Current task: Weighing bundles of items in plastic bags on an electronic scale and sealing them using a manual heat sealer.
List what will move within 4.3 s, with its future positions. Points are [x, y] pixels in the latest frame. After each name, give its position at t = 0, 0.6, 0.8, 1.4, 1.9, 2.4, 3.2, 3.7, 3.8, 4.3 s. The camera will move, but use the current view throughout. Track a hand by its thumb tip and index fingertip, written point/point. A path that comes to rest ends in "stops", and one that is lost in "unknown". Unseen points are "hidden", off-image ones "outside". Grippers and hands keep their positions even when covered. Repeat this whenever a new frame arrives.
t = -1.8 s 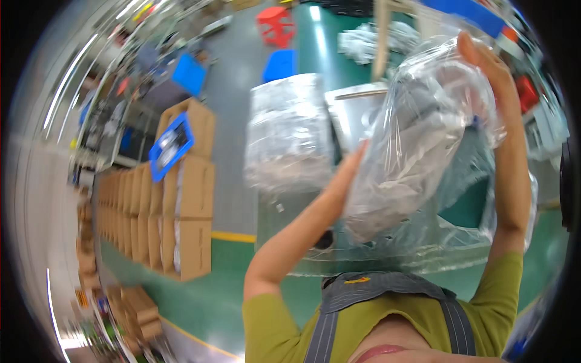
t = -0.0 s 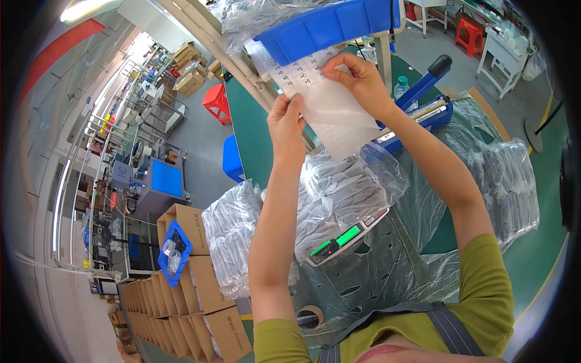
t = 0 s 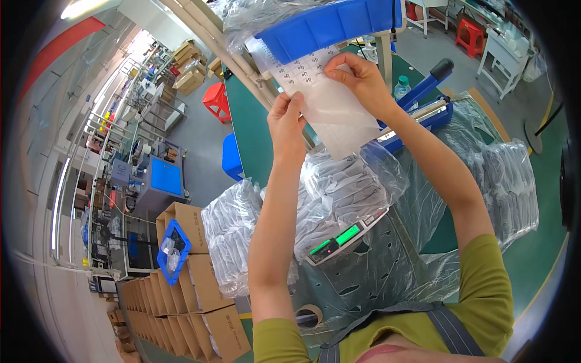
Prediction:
clear plastic bag of grey items: [343, 192] [343, 192] [343, 192] [345, 173] [372, 183] [462, 220] [437, 189] [425, 179] [423, 175] [420, 176]
left hand: [299, 92]/[301, 90] [237, 209]/[237, 196] [223, 257]/[221, 242] [293, 260]/[287, 243] [273, 273]/[269, 253] [420, 165]/[433, 171] [411, 170]/[427, 175] [386, 127]/[385, 138] [378, 109]/[375, 114] [380, 117]/[379, 120]
right hand: [332, 72]/[331, 69] [323, 187]/[319, 182] [329, 169]/[323, 158] [390, 165]/[394, 180] [396, 147]/[393, 138] [510, 212]/[509, 212] [476, 145]/[474, 155] [431, 107]/[434, 120] [426, 102]/[429, 115] [433, 99]/[435, 107]

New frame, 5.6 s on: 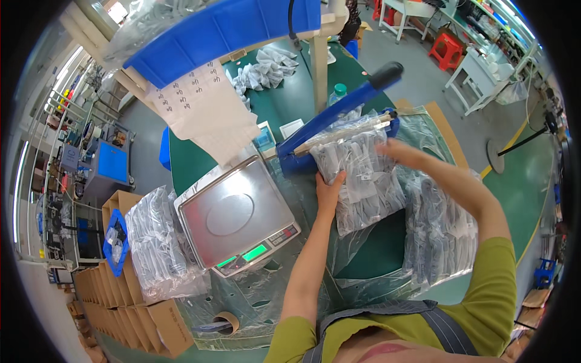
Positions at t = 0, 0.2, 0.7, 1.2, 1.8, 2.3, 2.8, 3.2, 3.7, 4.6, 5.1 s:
clear plastic bag of grey items: [360, 179] [358, 178] [501, 227] [444, 230] [441, 211] [451, 167] [462, 171] stops
clear plastic bag of grey items: [162, 245] [162, 245] [162, 245] [162, 245] [162, 245] [162, 245] [162, 245] [166, 241] [157, 257] [237, 208] [250, 210]
left hand: [344, 171]/[326, 165] [341, 175]/[322, 166] [492, 201]/[471, 170] [395, 207]/[393, 199] [414, 204]/[414, 199] [415, 168]/[412, 167] [143, 277]/[139, 276] [155, 278]/[161, 278] [139, 291]/[144, 285] [192, 218]/[174, 203] [178, 107]/[177, 109]
right hand: [378, 140]/[378, 137] [367, 149]/[365, 139] [538, 171]/[528, 154] [476, 202]/[466, 195] [466, 181]/[457, 174] [470, 158]/[461, 155] [531, 166]/[527, 153] [197, 304]/[197, 304] [144, 264]/[148, 274] [275, 191]/[284, 205] [255, 58]/[238, 48]

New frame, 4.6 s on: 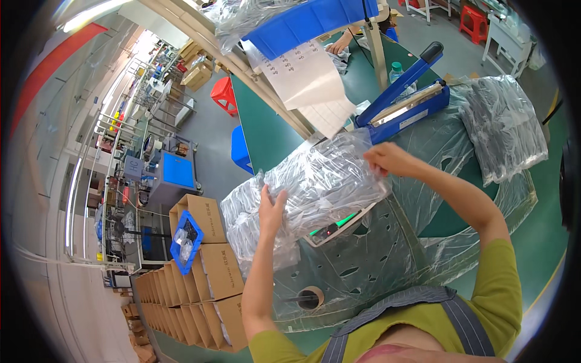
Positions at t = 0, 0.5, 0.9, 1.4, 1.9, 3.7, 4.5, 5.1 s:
clear plastic bag of grey items: [325, 181] [336, 184] [336, 184] [336, 184] [336, 184] [484, 190] [456, 191] [429, 164]
left hand: [284, 191]/[263, 182] [281, 80]/[276, 85] [295, 77]/[296, 67] [297, 81]/[297, 70] [260, 213]/[269, 208] [436, 158]/[440, 160] [420, 175]/[437, 182] [373, 97]/[372, 104]
right hand: [365, 153]/[372, 165] [346, 37]/[334, 30] [306, 70]/[302, 60] [308, 73]/[306, 68] [323, 172]/[321, 166] [488, 143]/[493, 142] [492, 152]/[482, 158] [437, 92]/[439, 107]

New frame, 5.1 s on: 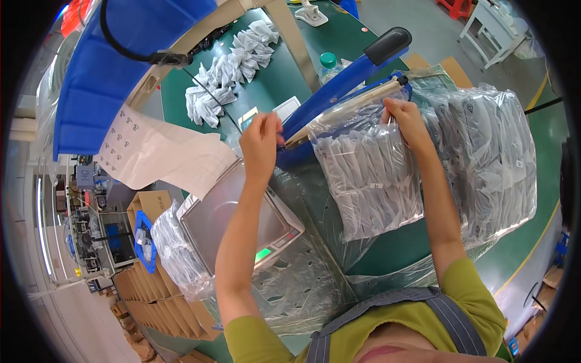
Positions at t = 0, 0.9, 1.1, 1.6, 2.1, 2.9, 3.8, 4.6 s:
clear plastic bag of grey items: [368, 180] [358, 174] [361, 176] [364, 172] [363, 166] [507, 155] [501, 161] [510, 158]
blue manual heat sealer: [338, 107] [338, 107] [334, 115] [320, 123] [333, 120] stops
left hand: [278, 114]/[281, 120] [301, 111]/[302, 113] [307, 113]/[304, 112] [332, 172]/[308, 165] [337, 168]/[325, 159] [519, 139]/[490, 125] [163, 315]/[161, 301] [176, 296]/[184, 300]
right hand: [385, 98]/[385, 118] [389, 54]/[383, 42] [382, 73]/[378, 63] [379, 70]/[374, 60] [384, 147]/[386, 138] [535, 113]/[532, 105] [528, 130]/[530, 104] [194, 298]/[208, 299]

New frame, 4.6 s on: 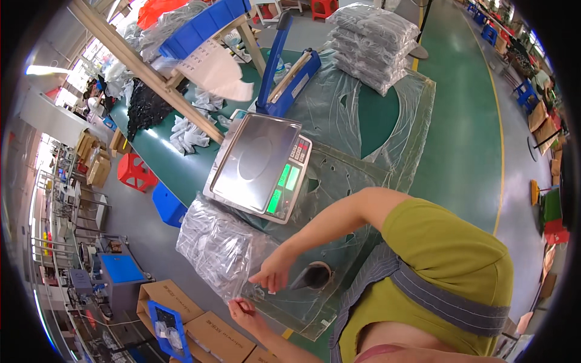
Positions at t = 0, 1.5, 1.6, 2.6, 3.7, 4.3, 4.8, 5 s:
clear plastic bag of grey items: [221, 247] [264, 163] [264, 163] [264, 163] [263, 151] [362, 89] [370, 87] [372, 89]
left hand: [228, 300]/[240, 300] [193, 97]/[184, 102] [192, 86]/[182, 92] [179, 134]/[182, 133] [225, 245]/[228, 237] [299, 67]/[306, 71] [383, 106]/[337, 90] [400, 115]/[345, 94]
right hand: [251, 279]/[267, 288] [248, 34]/[246, 34] [239, 36]/[236, 36] [244, 105]/[239, 103] [293, 106]/[300, 114] [342, 31]/[346, 39] [377, 42]/[380, 43] [369, 39]/[372, 41]

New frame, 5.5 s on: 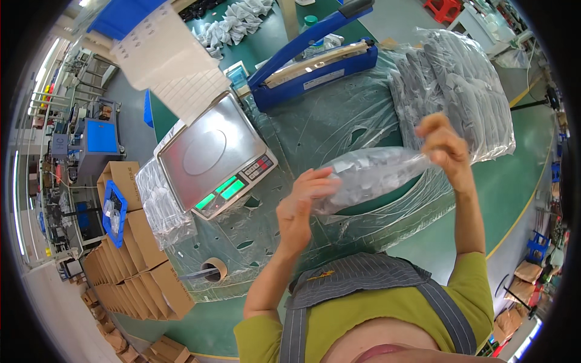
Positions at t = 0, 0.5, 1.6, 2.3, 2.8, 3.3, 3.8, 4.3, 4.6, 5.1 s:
clear plastic bag of grey items: [368, 178] [359, 175] [335, 112] [336, 103] [340, 109] [343, 210] [330, 227] [313, 241] stops
clear plastic bag of grey items: [163, 204] [163, 204] [163, 204] [163, 204] [163, 204] [163, 204] [163, 204] [157, 212] [148, 222] [118, 243]
blue manual heat sealer: [313, 68] [313, 68] [313, 68] [308, 57] [313, 66] stops
left hand: [301, 197]/[330, 188] [301, 188]/[329, 192] [283, 60]/[285, 63] [284, 63]/[281, 59] [316, 101]/[303, 103] [324, 209]/[307, 199] [148, 244]/[147, 239] [156, 239]/[161, 239] [143, 249]/[149, 251] [112, 217]/[121, 210]
right hand: [441, 162]/[424, 134] [411, 148]/[399, 150] [354, 43]/[353, 53] [359, 31]/[360, 25] [363, 64]/[379, 58] [368, 191]/[373, 182] [340, 220]/[342, 205] [178, 243]/[188, 247] [158, 229]/[161, 238] [58, 244]/[75, 252]

